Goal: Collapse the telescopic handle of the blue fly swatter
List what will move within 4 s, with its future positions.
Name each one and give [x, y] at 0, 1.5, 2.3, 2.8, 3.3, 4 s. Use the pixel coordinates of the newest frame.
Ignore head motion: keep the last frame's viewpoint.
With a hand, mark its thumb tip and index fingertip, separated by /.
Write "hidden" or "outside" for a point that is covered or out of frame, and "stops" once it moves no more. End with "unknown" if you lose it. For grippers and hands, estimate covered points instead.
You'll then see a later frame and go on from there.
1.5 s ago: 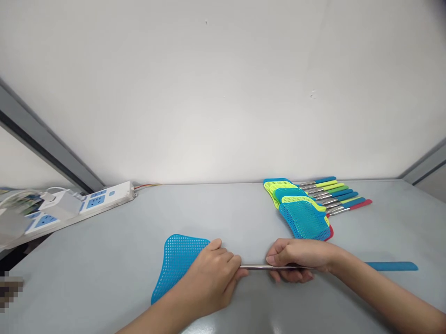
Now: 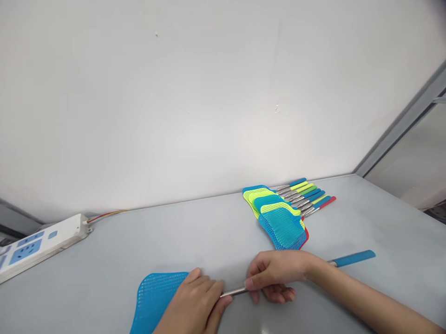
blue telescopic fly swatter: [240, 290] [245, 291] [247, 303] [246, 297] [245, 265] [245, 282]
left hand: [227, 298]/[220, 311] [227, 300]/[219, 316] [230, 307]/[223, 322] [232, 305]/[222, 320] [218, 279]/[209, 295] [215, 293]/[211, 308]
right hand: [249, 288]/[257, 306] [256, 307]/[262, 301] [253, 301]/[274, 315] [256, 299]/[267, 310] [269, 259]/[276, 265] [259, 276]/[275, 288]

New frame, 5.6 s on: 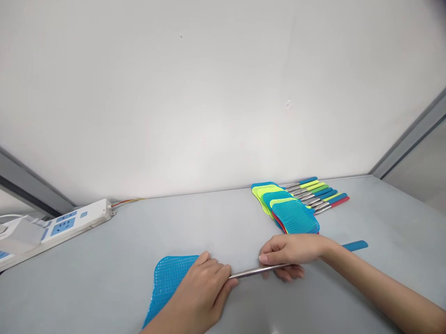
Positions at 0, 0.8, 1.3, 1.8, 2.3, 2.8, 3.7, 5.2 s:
blue telescopic fly swatter: [251, 272] [253, 270] [254, 270] [254, 273] [250, 264] [251, 263] [253, 267] [252, 273]
right hand: [262, 261]/[270, 278] [282, 272]/[285, 273] [273, 263]/[288, 278] [272, 267]/[285, 286] [280, 259]/[284, 262] [271, 249]/[282, 261] [290, 265]/[298, 262] [279, 268]/[285, 280]

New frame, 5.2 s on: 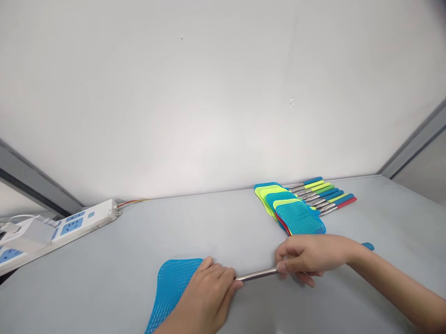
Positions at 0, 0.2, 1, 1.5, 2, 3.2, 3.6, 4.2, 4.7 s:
blue telescopic fly swatter: [256, 275] [255, 269] [251, 259] [252, 259] [248, 257] [248, 239] [253, 250] [251, 254] [253, 258]
left hand: [236, 282]/[230, 297] [237, 277]/[230, 293] [235, 271]/[227, 288] [235, 271]/[227, 287] [232, 271]/[223, 286] [224, 258]/[219, 273] [231, 269]/[226, 286] [228, 271]/[225, 284] [238, 277]/[228, 296]
right hand: [283, 271]/[290, 282] [299, 264]/[305, 265] [317, 230]/[324, 235] [328, 229]/[328, 231] [313, 225]/[323, 231] [317, 175]/[317, 186] [325, 179]/[344, 189] [314, 196]/[331, 205] [313, 189]/[328, 198]

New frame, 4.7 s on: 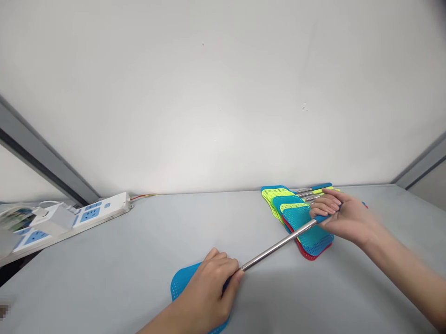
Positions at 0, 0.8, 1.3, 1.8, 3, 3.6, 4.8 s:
blue telescopic fly swatter: [258, 258] [259, 262] [257, 264] [257, 264] [259, 261] [259, 262] [266, 279]
left hand: [242, 274]/[232, 292] [246, 277]/[235, 295] [245, 279]/[237, 297] [246, 277]/[238, 295] [245, 274]/[239, 291] [245, 274]/[239, 293] [256, 283]/[249, 321]
right hand: [322, 193]/[338, 204] [322, 191]/[340, 204] [321, 196]/[338, 208] [320, 199]/[337, 210] [325, 192]/[342, 206] [323, 193]/[339, 208] [356, 184]/[372, 213]

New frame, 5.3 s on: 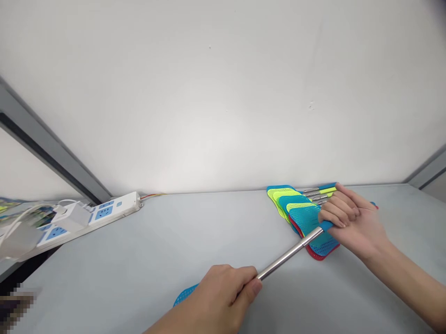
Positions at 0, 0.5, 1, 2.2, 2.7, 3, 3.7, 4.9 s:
blue telescopic fly swatter: [268, 272] [268, 268] [262, 265] [256, 263] [260, 263] [260, 258] [261, 263] [244, 250]
left hand: [259, 281]/[240, 303] [259, 278]/[246, 302] [253, 273]/[242, 292] [255, 272]/[245, 276] [253, 271]/[247, 282] [253, 261]/[239, 282] [255, 270]/[245, 278] [239, 251]/[229, 263]
right hand: [338, 189]/[358, 213] [335, 193]/[353, 215] [331, 198]/[349, 219] [319, 213]/[335, 227] [325, 206]/[336, 215] [330, 194]/[342, 208] [328, 212]/[346, 226] [301, 248]/[299, 243]

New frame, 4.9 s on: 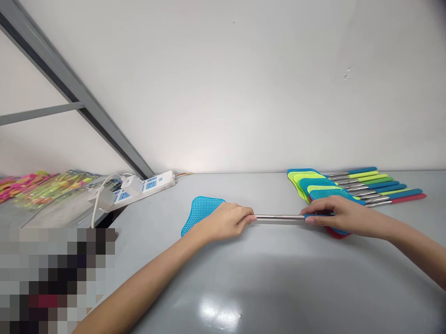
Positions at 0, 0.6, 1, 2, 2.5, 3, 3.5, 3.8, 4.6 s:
blue telescopic fly swatter: [259, 217] [263, 225] [265, 229] [252, 228] [245, 229] [240, 237] [243, 244] [244, 244] [246, 225]
left hand: [255, 217]/[246, 227] [257, 225]/[248, 231] [262, 229]/[252, 236] [266, 230]/[258, 240] [260, 232]/[257, 240] [256, 241]/[259, 247] [264, 248]/[267, 253] [266, 249]/[275, 243] [264, 232]/[253, 235]
right hand: [314, 219]/[313, 217] [302, 227]/[310, 239] [302, 228]/[307, 243] [304, 227]/[309, 243] [300, 231]/[315, 246] [297, 240]/[315, 257] [298, 242]/[315, 259] [303, 244]/[318, 263] [296, 231]/[306, 253]

